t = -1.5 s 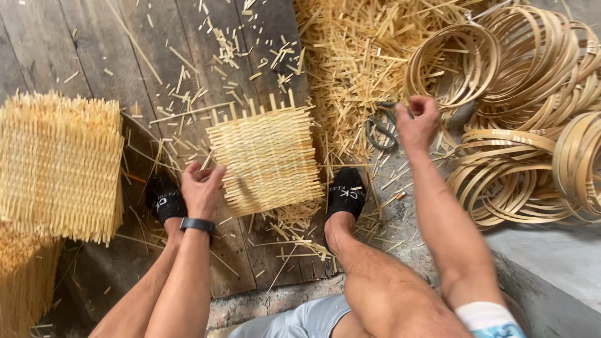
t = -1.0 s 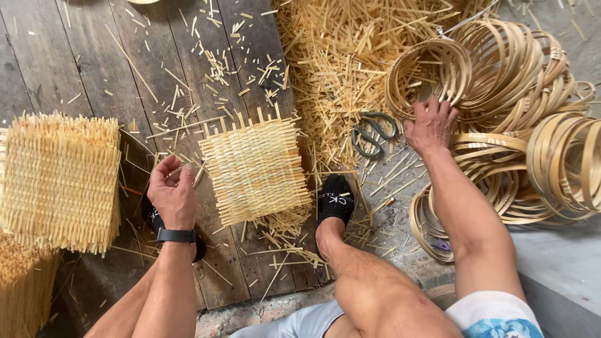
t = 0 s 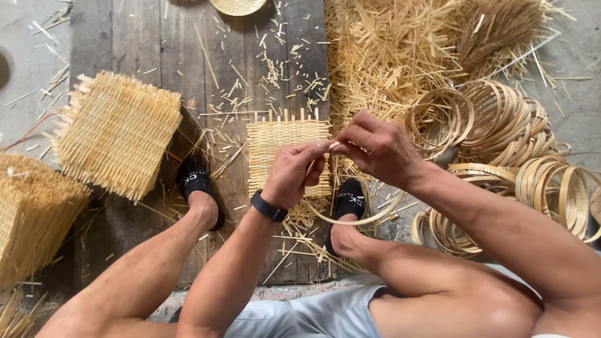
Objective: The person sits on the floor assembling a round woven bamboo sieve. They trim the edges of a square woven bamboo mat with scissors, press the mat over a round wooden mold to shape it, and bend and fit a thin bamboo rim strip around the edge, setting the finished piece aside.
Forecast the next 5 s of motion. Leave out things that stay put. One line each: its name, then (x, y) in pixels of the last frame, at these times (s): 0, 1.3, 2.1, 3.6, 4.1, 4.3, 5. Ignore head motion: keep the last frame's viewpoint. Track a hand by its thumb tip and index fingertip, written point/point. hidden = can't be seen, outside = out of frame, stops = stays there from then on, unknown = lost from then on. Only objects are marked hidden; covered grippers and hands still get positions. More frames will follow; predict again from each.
woven bamboo mat (first sieve): (286, 150) (286, 150) (286, 150) (286, 150) (294, 141) (296, 140) (288, 153)
thin bamboo rim ring: (352, 183) (301, 147) (293, 161) (294, 164) (299, 165) (300, 166) (293, 171)
left hand: (316, 137)/(327, 149) (255, 116)/(261, 135) (261, 162)/(259, 157) (261, 165)/(258, 162) (289, 136)/(290, 134) (288, 138)/(289, 138) (286, 134)/(287, 140)
right hand: (332, 153)/(338, 138) (351, 116)/(347, 141) (323, 156)/(326, 154) (323, 157)/(325, 152) (283, 197)/(276, 169) (285, 199)/(279, 174) (303, 131)/(300, 135)

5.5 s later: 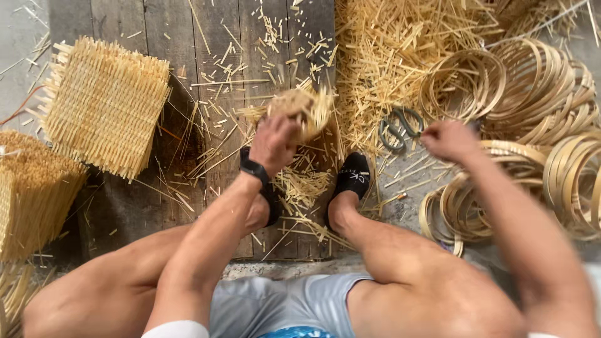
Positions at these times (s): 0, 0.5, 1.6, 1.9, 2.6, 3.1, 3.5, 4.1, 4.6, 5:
woven bamboo mat (first sieve): (299, 115) (293, 134) (307, 135) (306, 136) (303, 139) stops
thin bamboo rim ring: (300, 116) (293, 137) (307, 136) (306, 137) (303, 140) stops
round dark wooden mold: (295, 111) (293, 135) (308, 136) (308, 138) (305, 141) stops
large gray-handled scissors: (398, 124) (395, 126) (352, 130) (351, 125) (349, 126) (342, 126) (341, 124) (351, 129) (344, 128) (344, 126)
left hand: (293, 132)/(295, 130) (316, 149)/(287, 110) (316, 161)/(311, 115) (321, 158)/(313, 115) (302, 167)/(319, 128) (312, 159)/(300, 115) (315, 155)/(292, 116) (312, 157)/(286, 115) (310, 158)/(294, 116) (299, 166)/(307, 123)
right hand: (423, 141)/(423, 139) (396, 148)/(407, 126) (367, 143)/(378, 135) (359, 138)/(376, 130) (354, 142)/(372, 131) (355, 141)/(366, 132) (347, 137)/(366, 129) (363, 138)/(374, 136) (354, 140)/(370, 131) (353, 139)/(372, 133)

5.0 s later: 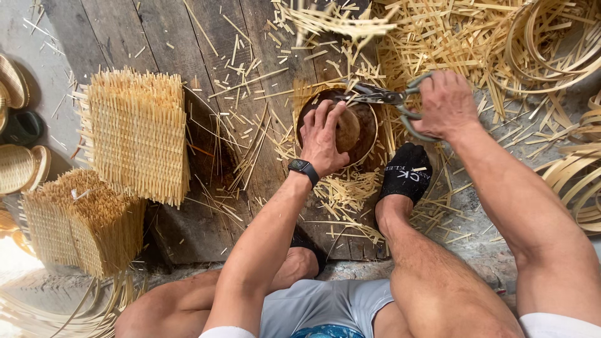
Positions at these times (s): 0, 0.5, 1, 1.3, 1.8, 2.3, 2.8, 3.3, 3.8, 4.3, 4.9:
woven bamboo mat (first sieve): (337, 126) (338, 127) (339, 129) (341, 127) (341, 130) (340, 132) (351, 134) (348, 133) (349, 124) (346, 122) (357, 108)
thin bamboo rim ring: (337, 126) (338, 127) (339, 129) (341, 127) (341, 130) (340, 132) (351, 134) (348, 133) (349, 124) (346, 122) (357, 108)
round dark wooden mold: (339, 128) (340, 128) (342, 130) (344, 128) (344, 133) (341, 135) (350, 138) (348, 136) (349, 126) (347, 123) (365, 121)
large gray-handled scissors: (394, 98) (389, 99) (390, 99) (393, 96) (387, 98) (457, 67) (459, 62) stops
left hand: (341, 158)/(344, 105) (360, 149)/(342, 101) (342, 163)/(359, 115) (361, 153)/(353, 104) (342, 167)/(366, 126) (337, 112)/(320, 89) (352, 89)/(343, 90) (317, 135)/(309, 127) (326, 151)/(328, 150) (325, 147)/(328, 145) (347, 120)/(344, 101)
right hand: (408, 108)/(436, 96) (403, 109)/(425, 100) (418, 100)/(428, 99) (406, 109)/(433, 94) (403, 109)/(425, 96) (447, 105)/(487, 74) (380, 124)/(388, 121) (383, 133)/(386, 129) (380, 141)/(378, 139) (374, 142)/(373, 144) (343, 142)/(373, 116)

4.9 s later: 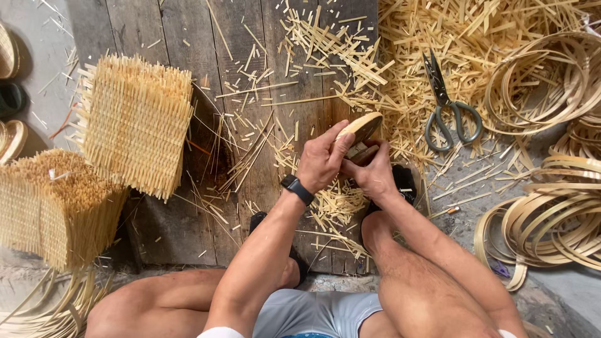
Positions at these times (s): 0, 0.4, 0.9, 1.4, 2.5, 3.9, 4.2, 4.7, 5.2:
woven bamboo mat (first sieve): (357, 130) (353, 128) (262, 92) outside hidden hidden hidden outside outside
thin bamboo rim ring: (357, 130) (353, 128) (262, 92) outside hidden hidden hidden outside outside
round dark wooden mold: (362, 143) (359, 142) (400, 152) (406, 173) (330, 133) hidden hidden hidden hidden
woven bamboo mat (second sieve): (134, 126) (134, 126) (134, 126) (134, 126) (130, 117) (327, 141) stops
thin bamboo rim ring: hidden hidden hidden hidden hidden hidden hidden (509, 163) (367, 258)
left hand: (347, 139)/(344, 123) (340, 141)/(333, 118) (230, 112)/(239, 111) (252, 42)/(249, 44) (179, 141)/(151, 122) (281, 149)/(252, 135) (257, 136)/(229, 123) (290, 126)/(282, 113) (277, 152)/(302, 197)
right hand: (340, 159)/(367, 140) (338, 165)/(368, 143) (427, 165)/(407, 148) (427, 189)/(413, 171) (373, 152)/(368, 153) (475, 120)/(492, 115) (523, 88)/(543, 44) (554, 101)/(533, 107) (307, 223)/(315, 215)

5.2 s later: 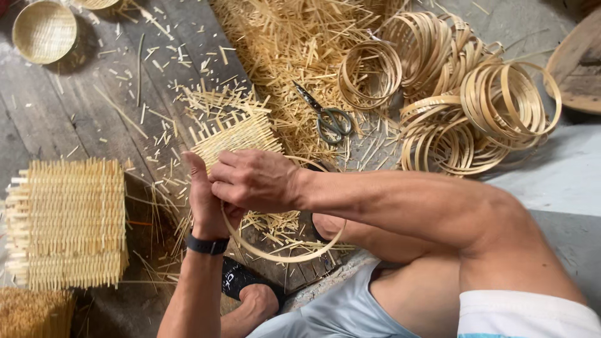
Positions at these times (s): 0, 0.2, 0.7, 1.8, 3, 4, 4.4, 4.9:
thin bamboo rim ring: (285, 208) (281, 211) (234, 175) (242, 171) (247, 162) (247, 156) (251, 159) (253, 166)
left hand: (183, 156)/(219, 187) (180, 163)/(214, 193) (174, 160)/(187, 172) (191, 155)/(203, 165) (215, 174)/(212, 170) (232, 141)/(224, 130) (233, 135)/(237, 134) (233, 137)/(233, 143)
right hand: (224, 196)/(228, 187) (222, 196)/(228, 190) (270, 127)/(262, 146) (266, 135)/(266, 139) (274, 145)/(275, 141) (255, 191)/(236, 160) (250, 194)/(235, 171) (238, 134)/(239, 136)

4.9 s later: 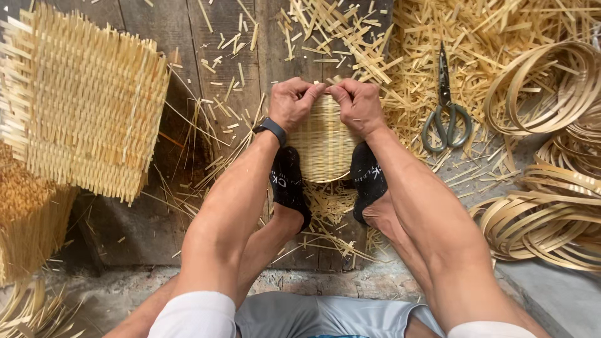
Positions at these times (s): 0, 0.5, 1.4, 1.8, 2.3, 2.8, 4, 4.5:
round dark wooden mold: hidden hidden (326, 127) (315, 138) (322, 144) (318, 140) (331, 151) (331, 148)
large gray-handled scissors: (445, 104) (445, 104) (445, 104) (439, 96) (432, 179) (433, 111) (390, 131) (388, 133)
woven bamboo mat (second sieve): (326, 136) (322, 134) (332, 140) (316, 142) (324, 145) (321, 141) (331, 152) (332, 148)
thin bamboo rim ring: (326, 136) (321, 130) (331, 133) (314, 139) (318, 144) (317, 141) (328, 151) (329, 148)
left hand: (320, 87)/(315, 91) (309, 81)/(309, 82) (318, 146)/(333, 132) (322, 158)/(297, 126) (331, 167)/(340, 118) (340, 156)/(321, 115) (335, 179)/(360, 145) (354, 168)/(325, 124)
right hand: (331, 88)/(329, 89) (348, 73)/(350, 95) (475, 151)/(484, 149) (425, 125)/(451, 106) (436, 194)/(442, 185) (413, 133)/(437, 134) (393, 145)/(418, 132) (389, 142)/(413, 133)

